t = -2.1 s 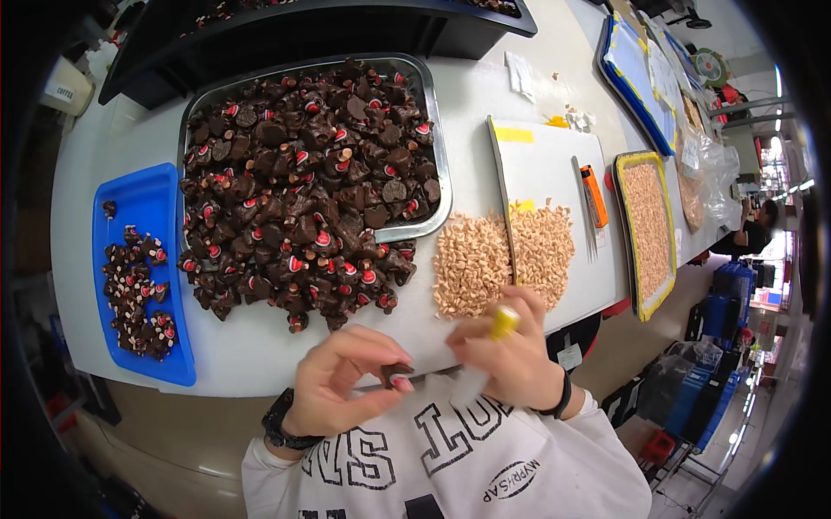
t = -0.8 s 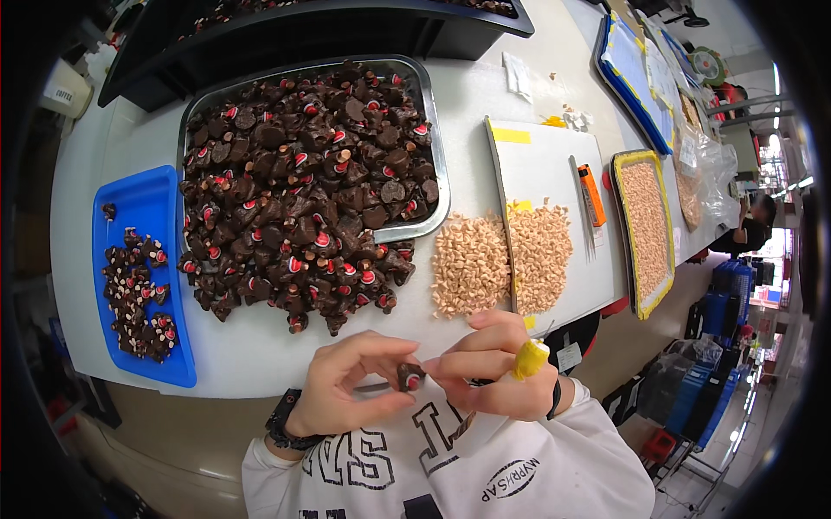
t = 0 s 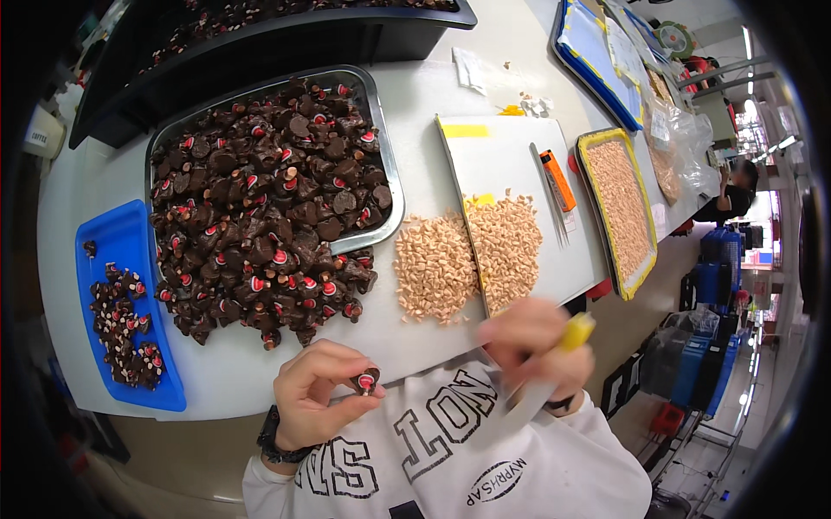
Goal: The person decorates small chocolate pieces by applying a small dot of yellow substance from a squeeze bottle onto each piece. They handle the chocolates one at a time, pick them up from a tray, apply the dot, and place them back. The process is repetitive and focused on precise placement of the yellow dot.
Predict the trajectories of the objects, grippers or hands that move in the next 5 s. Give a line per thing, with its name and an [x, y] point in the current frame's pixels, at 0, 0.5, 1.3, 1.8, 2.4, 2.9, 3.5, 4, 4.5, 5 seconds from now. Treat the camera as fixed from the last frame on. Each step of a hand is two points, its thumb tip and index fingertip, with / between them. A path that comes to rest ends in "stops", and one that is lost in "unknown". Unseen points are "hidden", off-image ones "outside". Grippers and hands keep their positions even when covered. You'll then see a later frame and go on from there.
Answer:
squeeze bottle with yellow cap: [548, 371] [562, 309] [558, 306] [454, 382] [441, 389] [504, 380] [548, 391] [724, 454] [498, 429] [461, 409]
small chocolate piece with red mark: [366, 381] [367, 380] [368, 379] [379, 383] [374, 378] [154, 391] hidden hidden hidden hidden
small chocolate piece with red mark: [270, 339] [270, 339] [270, 339] [270, 339] [270, 339] [270, 339] [276, 347] [341, 389] [358, 394] [362, 391]
left hand: [379, 404]/[365, 365] [378, 400]/[365, 365] [378, 400]/[367, 363] [387, 405]/[371, 364] [385, 394]/[372, 359] [185, 402]/[150, 375] [289, 353]/[278, 344] [354, 410]/[346, 395] [364, 415]/[348, 364] [362, 416]/[358, 368]
right hand: [495, 361]/[516, 362] [538, 301]/[555, 292] [539, 293]/[558, 290] [422, 398]/[415, 392] [415, 393]/[405, 381] [430, 412]/[459, 408] [465, 419]/[528, 391] unknown

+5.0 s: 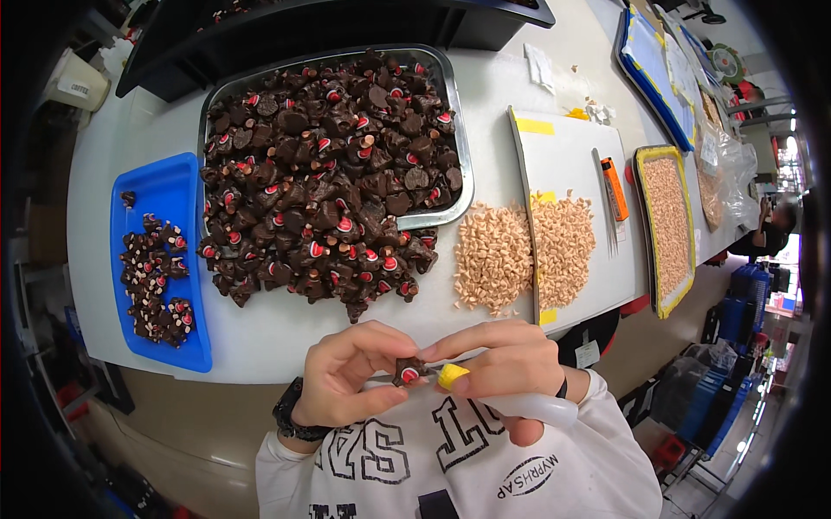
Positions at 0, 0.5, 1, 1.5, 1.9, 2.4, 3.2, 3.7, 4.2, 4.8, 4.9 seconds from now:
squeeze bottle with yellow cap: [509, 400] [506, 393] [507, 395] [528, 348] [474, 334] [507, 366] [491, 379] [491, 376] [455, 379] [613, 264] [612, 264]
small chocolate piece with red mark: [409, 372] [406, 370] [402, 366] [400, 365] [404, 368] [427, 380] [430, 390] [417, 358] [412, 357] [419, 357] [419, 357]
left hand: [400, 398]/[406, 348] [400, 397]/[405, 346] [398, 392]/[393, 343] [396, 393]/[390, 346] [399, 394]/[395, 345] [421, 409]/[436, 335] [421, 417]/[443, 350] [422, 386]/[413, 339] [419, 377]/[405, 340] [425, 377]/[427, 342] [424, 377]/[427, 343]
right hand: [531, 449]/[459, 386] [520, 426]/[456, 378] [517, 427]/[457, 387] [504, 350]/[501, 331] [468, 327]/[461, 316] [472, 358]/[468, 356] [460, 375]/[452, 366] [456, 374]/[456, 367] [430, 372]/[429, 362] [596, 260]/[611, 247] [595, 260]/[610, 247]

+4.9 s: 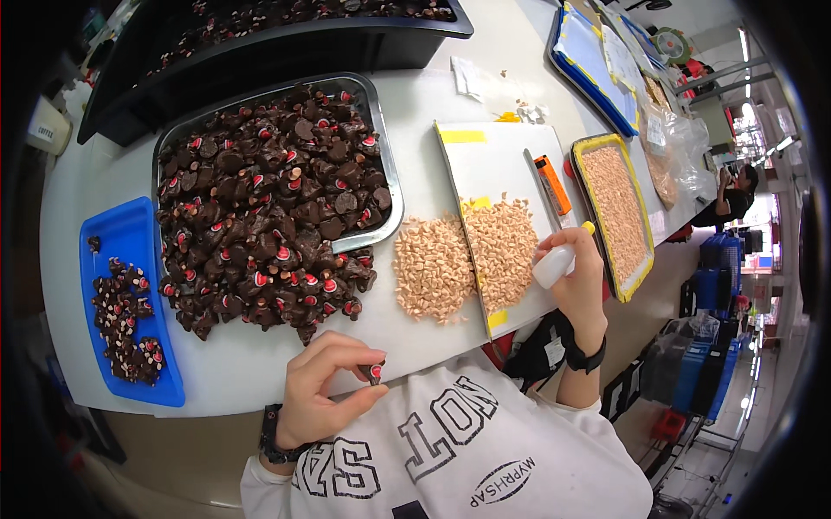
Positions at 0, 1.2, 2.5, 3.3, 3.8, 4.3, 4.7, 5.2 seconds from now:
squeeze bottle with yellow cap: [561, 258] [426, 387] [427, 386] [419, 384] [439, 396] [462, 391] stops
small chocolate piece with red mark: [373, 371] [389, 390] [368, 366] [356, 354] [363, 371] [360, 369] [126, 370] hidden
small chocolate piece with red mark: hidden [202, 328] [202, 328] [202, 328] [202, 328] [202, 328] [202, 328] [213, 348]
left hand: [384, 390]/[379, 357] [390, 411]/[396, 359] [378, 389]/[365, 347] [370, 377]/[359, 324] [370, 396]/[366, 338] [376, 389]/[366, 351] [154, 375]/[114, 349] [226, 361]/[205, 326]
right hand: [544, 257]/[556, 242] [415, 391]/[397, 375] [406, 378]/[408, 364] [395, 377]/[393, 364] [394, 383]/[408, 383] [392, 407]/[438, 378] [408, 436]/[428, 388] [409, 427]/[424, 383]

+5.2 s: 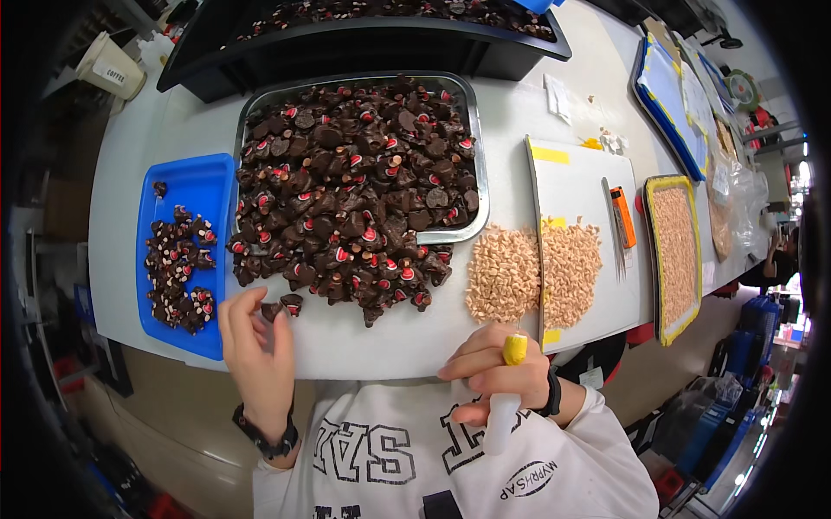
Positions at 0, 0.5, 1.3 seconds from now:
small chocolate piece with red mark: [270, 311] [413, 351] [416, 363]
left hand: [278, 326]/[266, 290] [401, 374]/[407, 363] [409, 387]/[391, 338]
right hand: [449, 422]/[476, 383] [489, 455]/[446, 376] [509, 407]/[447, 363]

